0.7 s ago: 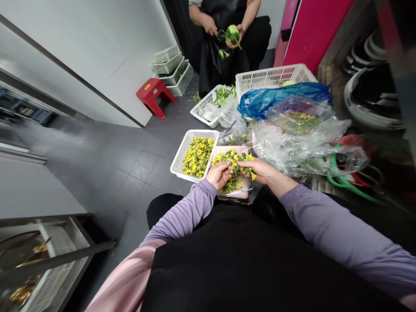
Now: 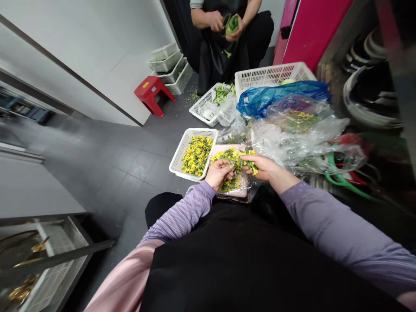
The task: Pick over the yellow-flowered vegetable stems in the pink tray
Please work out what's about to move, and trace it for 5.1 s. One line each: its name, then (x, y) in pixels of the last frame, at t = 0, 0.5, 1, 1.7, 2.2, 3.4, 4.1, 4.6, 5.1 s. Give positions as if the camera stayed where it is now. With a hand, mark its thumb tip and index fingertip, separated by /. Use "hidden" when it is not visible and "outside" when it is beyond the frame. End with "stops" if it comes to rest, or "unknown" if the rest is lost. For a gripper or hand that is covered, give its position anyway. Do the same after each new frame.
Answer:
bunch of yellow-flowered stems: (249, 161) (247, 162) (248, 161) (247, 160) (248, 160) (245, 165) (257, 154) (245, 165) (250, 161)
left hand: (236, 166)/(232, 165) (239, 169)/(236, 171) (235, 166)/(234, 164) (240, 167)/(238, 171) (240, 174)/(239, 177) (235, 172)/(235, 173) (237, 176)/(236, 176) (237, 159)/(234, 165) (240, 169)/(239, 174)
right hand: (239, 159)/(240, 159) (239, 160)/(240, 160) (239, 158)/(241, 159) (239, 157)/(241, 159) (240, 159)/(241, 159) (244, 175)/(242, 168) (247, 156)/(248, 154) (236, 168)/(236, 165) (240, 162)/(241, 159)

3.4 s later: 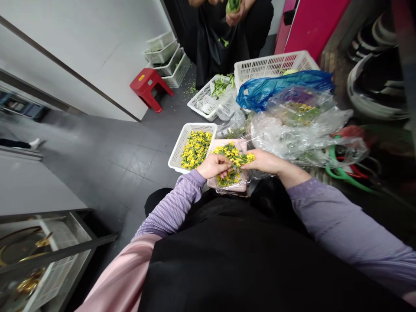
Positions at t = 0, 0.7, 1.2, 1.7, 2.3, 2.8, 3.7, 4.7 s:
bunch of yellow-flowered stems: (244, 159) (256, 148) (244, 160) (249, 155) (254, 148) (253, 149) (245, 160) (255, 147)
left hand: (233, 167)/(233, 168) (236, 170)/(235, 171) (236, 154)/(233, 160) (239, 163)/(238, 169) (238, 169)/(237, 170) (238, 171)/(236, 171) (233, 168)/(231, 170) (237, 162)/(236, 162)
right hand: (242, 170)/(241, 162) (246, 150)/(247, 149) (234, 163)/(235, 160) (238, 157)/(240, 154) (244, 147)/(247, 148) (243, 148)/(246, 148) (236, 161)/(237, 159) (246, 150)/(247, 147)

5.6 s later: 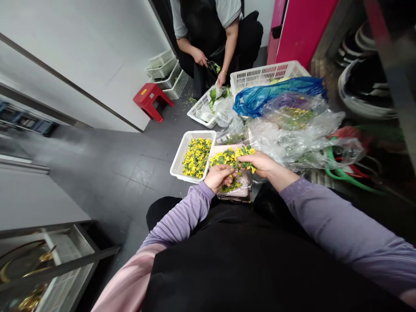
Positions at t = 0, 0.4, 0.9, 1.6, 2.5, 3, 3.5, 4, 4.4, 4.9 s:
bunch of yellow-flowered stems: (246, 158) (250, 156) (245, 162) (246, 158) (254, 146) (253, 148) (257, 147) (243, 164) stops
left hand: (236, 170)/(234, 172) (242, 175)/(241, 177) (237, 166)/(236, 165) (235, 160)/(235, 159) unknown
right hand: (238, 160)/(239, 157) (242, 156)/(242, 155) (235, 163)/(234, 161) (239, 163)/(238, 159) (244, 150)/(245, 145) (243, 150)/(245, 148) (245, 149)/(247, 146) (235, 165)/(234, 161) stops

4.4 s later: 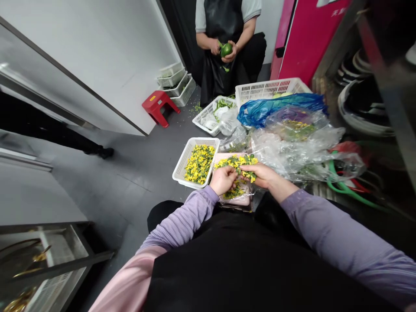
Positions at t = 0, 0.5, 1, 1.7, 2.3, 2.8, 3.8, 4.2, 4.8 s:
bunch of yellow-flowered stems: (248, 168) (246, 168) (247, 168) (250, 168) (249, 176) (211, 163) hidden hidden hidden
left hand: (237, 174)/(238, 177) (238, 177)/(236, 177) (236, 166)/(234, 168) (237, 178)/(238, 178) (241, 184)/(241, 185) (227, 194)/(228, 196) (238, 186)/(239, 185) (233, 186)/(234, 186) (233, 170)/(232, 170)
right hand: (239, 169)/(238, 165) (239, 171)/(237, 165) (241, 172)/(237, 165) (242, 170)/(240, 167) (240, 176)/(240, 176) (206, 163)/(207, 160) (256, 156)/(255, 154) (254, 158)/(254, 156) (239, 180)/(237, 175)

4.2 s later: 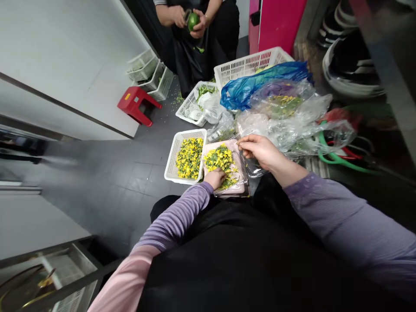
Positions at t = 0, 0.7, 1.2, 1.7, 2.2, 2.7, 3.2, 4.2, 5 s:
bunch of yellow-flowered stems: hidden hidden (230, 159) (237, 151) (238, 151) (246, 144) (241, 152) stops
left hand: (225, 178)/(227, 177) (220, 163)/(219, 163) (219, 160)/(218, 162) (234, 173)/(234, 170) (234, 165)/(233, 171) (230, 174)/(227, 175) (228, 160)/(228, 161) (232, 172)/(231, 172) (223, 166)/(221, 166)
right hand: (239, 146)/(238, 145) (228, 172)/(225, 168) (229, 164)/(228, 163) (231, 154)/(233, 158) (230, 155)/(232, 155) (239, 148)/(238, 144) (232, 156)/(234, 155) (238, 149)/(238, 148) (232, 157)/(234, 154)

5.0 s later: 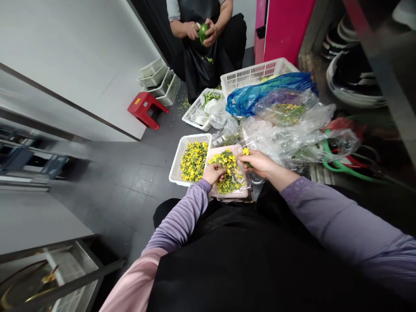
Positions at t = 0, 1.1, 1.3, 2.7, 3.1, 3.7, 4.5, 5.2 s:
bunch of yellow-flowered stems: (246, 155) (242, 156) (242, 156) hidden (253, 149) (251, 149) (243, 159) (238, 166)
left hand: (227, 169)/(226, 169) (237, 170)/(236, 174) (238, 171)/(237, 173) (235, 180)/(235, 181) (228, 179)/(227, 180) (234, 175)/(233, 174) (234, 171)/(235, 173) (229, 163)/(229, 164)

